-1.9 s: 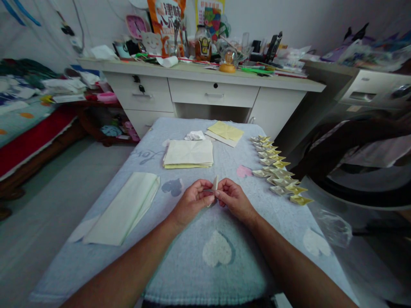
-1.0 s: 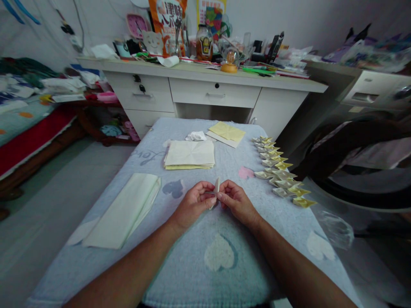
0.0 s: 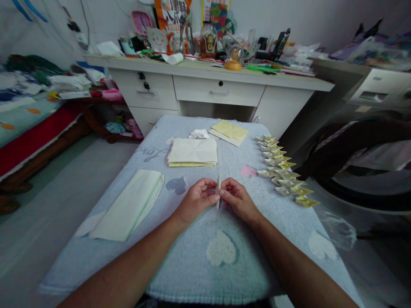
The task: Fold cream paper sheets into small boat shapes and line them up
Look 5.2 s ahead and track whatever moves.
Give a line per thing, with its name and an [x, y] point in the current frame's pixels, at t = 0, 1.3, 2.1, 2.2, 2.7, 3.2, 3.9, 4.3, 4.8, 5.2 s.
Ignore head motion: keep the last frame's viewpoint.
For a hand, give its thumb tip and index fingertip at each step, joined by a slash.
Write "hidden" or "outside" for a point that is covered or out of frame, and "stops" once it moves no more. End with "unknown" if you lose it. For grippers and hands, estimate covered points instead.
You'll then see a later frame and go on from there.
small folded cream paper: [219, 191] [221, 194] [215, 194] [214, 193] [217, 195] [214, 194] [216, 194] [216, 195] [216, 199] [214, 200]
left hand: [221, 196]/[217, 187] [218, 204]/[224, 189] [214, 192]/[214, 187] [215, 189]/[212, 187] [213, 193]/[215, 187] [217, 193]/[213, 182] [215, 188]/[216, 187] [213, 191]/[212, 191] [210, 195]/[211, 197] [209, 197]/[211, 199]
right hand: [219, 191]/[222, 192] [223, 195]/[221, 190] [223, 198]/[215, 189] [222, 197]/[213, 189] [225, 195]/[216, 191] [219, 191]/[220, 198] [219, 193]/[223, 192] [225, 204]/[218, 193] [223, 204]/[215, 196] [220, 203]/[214, 200]

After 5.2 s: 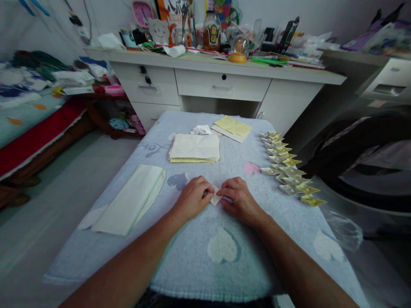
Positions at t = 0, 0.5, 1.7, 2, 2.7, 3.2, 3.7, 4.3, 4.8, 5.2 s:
left hand: [210, 194]/[213, 196] [211, 201]/[212, 200] [210, 201]/[211, 198] [210, 200]/[209, 198] [207, 197]/[207, 200] [206, 194]/[205, 199] [208, 195]/[207, 199] [209, 195]/[207, 198] stops
right hand: [222, 200]/[216, 196] [223, 199]/[217, 196] [217, 200]/[213, 199] [217, 201]/[212, 198] [214, 197]/[213, 199] [215, 194]/[214, 196] [220, 196]/[221, 194] [221, 194]/[221, 196] stops

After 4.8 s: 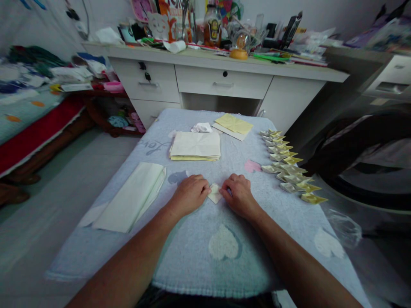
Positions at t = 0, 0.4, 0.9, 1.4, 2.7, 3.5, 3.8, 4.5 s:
small folded cream paper: [215, 193] [215, 193] [215, 194] [217, 195] [216, 190] [222, 189] [223, 186] [227, 186]
left hand: [209, 190]/[207, 195] [209, 190]/[206, 194] [209, 189]/[209, 188] [214, 189]/[219, 188] [215, 188]/[215, 181] [222, 189]/[219, 184] [219, 191]/[213, 191] [223, 201]/[223, 193]
right hand: [221, 190]/[223, 192] [221, 189]/[223, 191] [221, 189]/[224, 190] [228, 186]/[226, 187] [221, 190]/[221, 193] [223, 185]/[228, 193] stops

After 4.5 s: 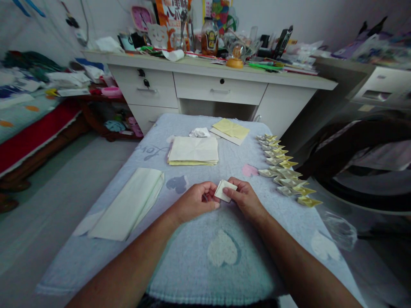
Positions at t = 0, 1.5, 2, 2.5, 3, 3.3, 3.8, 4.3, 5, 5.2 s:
small folded cream paper: [225, 191] [218, 196] [215, 199] [215, 199] [216, 198] [219, 191] [220, 194] [221, 188] [218, 192] [217, 194]
left hand: [221, 206]/[221, 198] [220, 194]/[214, 195] [219, 192]/[214, 197] [218, 191]/[213, 197] [218, 193]/[214, 196] [216, 189]/[212, 191] [220, 192]/[214, 194] [217, 187]/[214, 189] [215, 193]/[218, 191] [213, 195]/[217, 195]
right hand: [224, 189]/[227, 194] [219, 194]/[222, 199] [220, 192]/[220, 200] [221, 192]/[222, 198] [220, 193]/[222, 197] [215, 197]/[215, 198] [219, 193]/[218, 202] [217, 196]/[217, 196] [225, 194]/[220, 194] [226, 194]/[220, 193]

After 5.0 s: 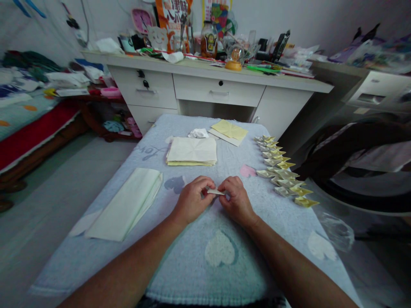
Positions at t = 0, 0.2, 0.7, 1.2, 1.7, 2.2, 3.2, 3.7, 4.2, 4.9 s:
left hand: [213, 194]/[216, 191] [211, 195]/[215, 195] [210, 200]/[212, 203] [210, 195]/[210, 199] [210, 195]/[206, 197] [210, 195]/[216, 190] [210, 196]/[217, 192] [209, 195]/[214, 186] [215, 195]/[214, 198] [214, 197]/[208, 202]
right hand: [223, 194]/[218, 194] [224, 194]/[218, 194] [224, 201]/[217, 200] [220, 194]/[220, 196] [220, 194]/[222, 195] [220, 193]/[223, 195] [220, 194]/[222, 193] [218, 196]/[221, 192] [219, 196]/[219, 189] [217, 194]/[222, 202]

